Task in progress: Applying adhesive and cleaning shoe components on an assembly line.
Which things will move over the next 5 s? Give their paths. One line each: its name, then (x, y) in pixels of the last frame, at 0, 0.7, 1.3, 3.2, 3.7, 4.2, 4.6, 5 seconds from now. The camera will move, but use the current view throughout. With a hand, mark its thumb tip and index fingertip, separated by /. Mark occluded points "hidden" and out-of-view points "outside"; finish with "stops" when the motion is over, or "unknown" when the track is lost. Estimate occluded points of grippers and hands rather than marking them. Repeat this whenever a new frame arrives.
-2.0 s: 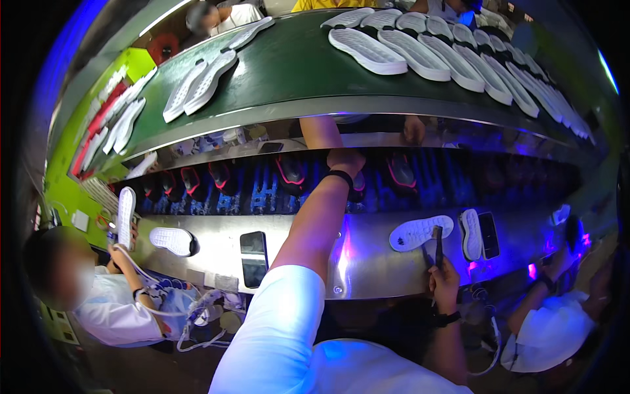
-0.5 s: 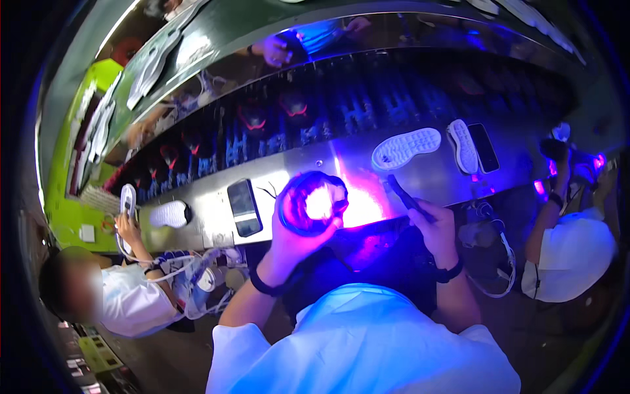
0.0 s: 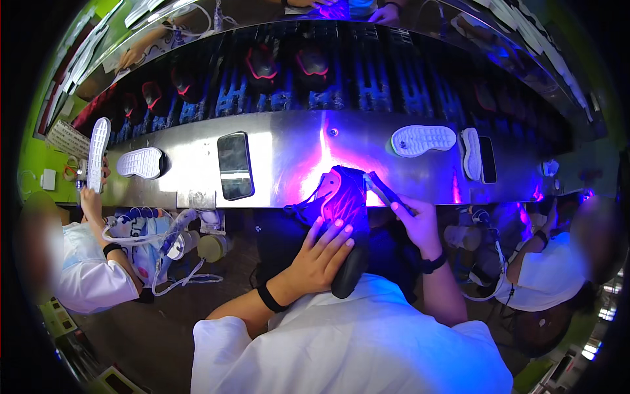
dark-handled glue brush: (389, 194) (389, 214) (407, 245) (441, 180) (456, 171) (431, 186) (436, 208) (452, 224)
black shoe upper with red trim: (343, 222) (347, 222) (363, 223) (401, 160) (410, 188) (405, 199) (399, 186) (398, 186)
left hand: (346, 263)/(349, 241) (348, 264)/(354, 240) (374, 261)/(376, 224) (373, 195)/(381, 133) (408, 234)/(400, 172) (410, 205)/(399, 182) (405, 185)/(392, 168) (401, 173)/(385, 162)
right hand: (393, 206)/(393, 197) (396, 224)/(393, 212) (410, 255)/(407, 245) (445, 194)/(443, 198) (461, 184)/(458, 170) (435, 202)/(434, 189) (441, 221)/(439, 209) (459, 237)/(456, 225)

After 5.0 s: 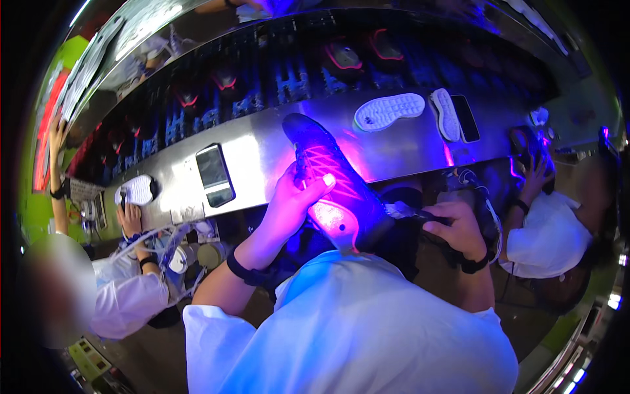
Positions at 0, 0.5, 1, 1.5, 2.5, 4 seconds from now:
dark-handled glue brush: (415, 214) (427, 192) (399, 161) (400, 180) (407, 132) (416, 132)
black shoe upper with red trim: (335, 187) (335, 199) (332, 178) (334, 193) (273, 64) (262, 70)
black shoe upper with red trim: (386, 46) (386, 46) (386, 46) (386, 46) (386, 46) (376, 89)
left hand: (330, 177)/(322, 159) (315, 169)/(340, 176) (308, 184)/(350, 215) (315, 175)/(343, 176) (275, 63)/(272, 61) (342, 73)/(351, 77)
right hand: (423, 229)/(422, 213) (438, 206)/(437, 184) (420, 172)/(412, 149) (401, 197)/(399, 179) (408, 151)/(407, 141) (415, 148)/(414, 137)

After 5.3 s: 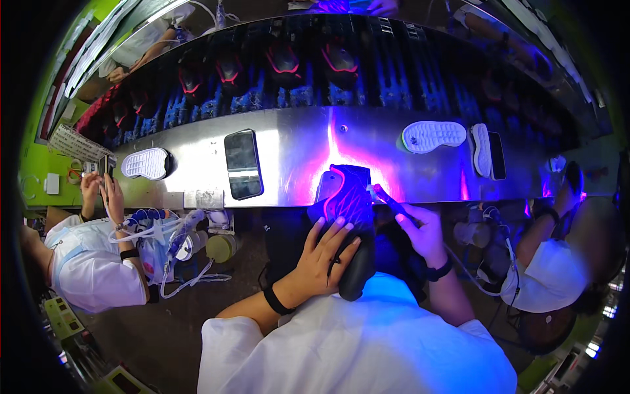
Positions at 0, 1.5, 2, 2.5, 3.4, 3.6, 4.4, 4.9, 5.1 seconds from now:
dark-handled glue brush: (394, 206) (445, 259) (475, 226) (453, 179) (451, 183) (445, 186) (459, 235) (479, 217) (489, 197)
black shoe upper with red trim: (349, 222) (407, 211) (422, 183) (412, 148) (424, 207) (429, 213) (404, 197) (414, 200) (423, 193)
left hand: (352, 264)/(356, 239) (419, 231)/(425, 190) (437, 209)/(435, 151) (384, 184)/(395, 118) (426, 231)/(414, 180) (429, 215)/(417, 184) (407, 182)/(396, 165) (396, 169)/(405, 182) (396, 165)/(414, 181)
right hand: (397, 217)/(396, 206) (446, 275)/(442, 264) (475, 242)/(481, 225) (447, 191)/(448, 178) (457, 199)/(453, 184) (450, 202)/(447, 187) (467, 249)/(464, 234) (484, 231)/(487, 214) (495, 210)/(497, 190)

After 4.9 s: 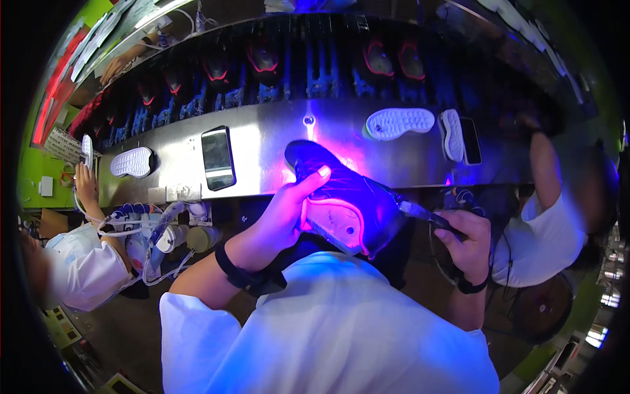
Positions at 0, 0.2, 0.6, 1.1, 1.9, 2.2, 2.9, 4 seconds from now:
dark-handled glue brush: (429, 217) (440, 196) (432, 171) (406, 182) (428, 182) (425, 209) (416, 206) (434, 162)
black shoe upper with red trim: (345, 200) (359, 189) (363, 175) (345, 194) (379, 162) (378, 161) (358, 165) (298, 67)
left hand: (324, 168)/(341, 178) (326, 163)/(352, 177) (329, 173)/(367, 191) (329, 164)/(355, 168) (340, 172)/(364, 172) (344, 174)/(372, 174) (327, 181)/(352, 164) (315, 60)/(303, 45)
right hand: (435, 232)/(438, 213) (446, 210)/(449, 188) (439, 185)/(441, 162) (406, 196)/(406, 180) (437, 203)/(439, 178) (432, 225)/(432, 202) (418, 223)/(415, 203) (432, 177)/(434, 165)

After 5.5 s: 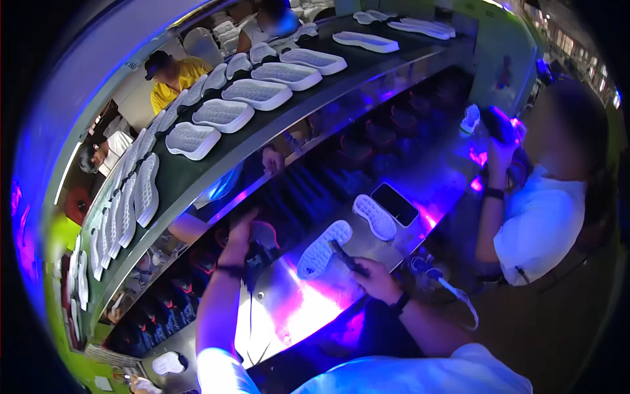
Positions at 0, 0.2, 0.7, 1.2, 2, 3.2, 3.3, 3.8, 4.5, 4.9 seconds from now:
dark-handled glue brush: (348, 259) (348, 256) (331, 307) (325, 314) (348, 335) (374, 299) (371, 296) (340, 274) (333, 286) (354, 294)
black shoe upper with red trim: (260, 236) (256, 290) (280, 352) (299, 346) (294, 345) (306, 302) (305, 299) (292, 280) (312, 323) (325, 326)
left hand: (255, 215)/(255, 214) (241, 281)/(238, 269) (323, 366)/(279, 351) (319, 369)/(306, 357) (323, 365)/(301, 349) (337, 311)/(294, 280) (336, 309)/(294, 277) (294, 312)/(264, 274) (330, 351)/(301, 307) (324, 332)/(315, 306)
right hand: (349, 278)/(347, 267) (351, 275)/(348, 262) (338, 315)/(334, 303) (331, 321)/(327, 309) (354, 342)/(348, 333) (380, 311)/(374, 295) (378, 308)/(372, 291) (342, 286)/(338, 277) (346, 297)/(338, 285) (364, 307)/(358, 293)

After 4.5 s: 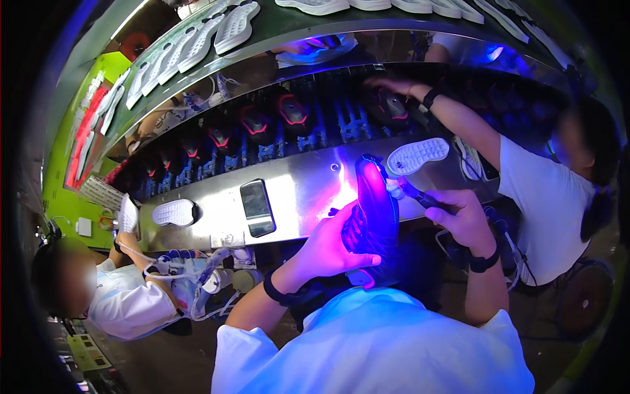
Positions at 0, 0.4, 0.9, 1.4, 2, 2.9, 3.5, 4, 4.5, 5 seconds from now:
dark-handled glue brush: (417, 195) (417, 217) (435, 240) (452, 244) (453, 207) (443, 214) (429, 204) (449, 170) stops
black shoe upper with red trim: (372, 225) (381, 235) (389, 225) (380, 225) (385, 223) (392, 221) (357, 166) (320, 117) (357, 108) hidden
left hand: (378, 263)/(368, 202) (384, 239)/(377, 209) (392, 215)/(384, 197) (376, 214)/(369, 200) (362, 202)/(385, 207) (371, 208)/(400, 214) (353, 157)/(343, 145) (338, 94)/(332, 99) (363, 96)/(355, 98) (410, 85)/(406, 83)
right hand: (426, 213)/(420, 197) (421, 234)/(420, 218) (441, 250)/(439, 235) (458, 257)/(457, 241) (462, 220)/(460, 201) (443, 219)/(440, 201) (433, 216)/(433, 201) (445, 186)/(446, 174) stops

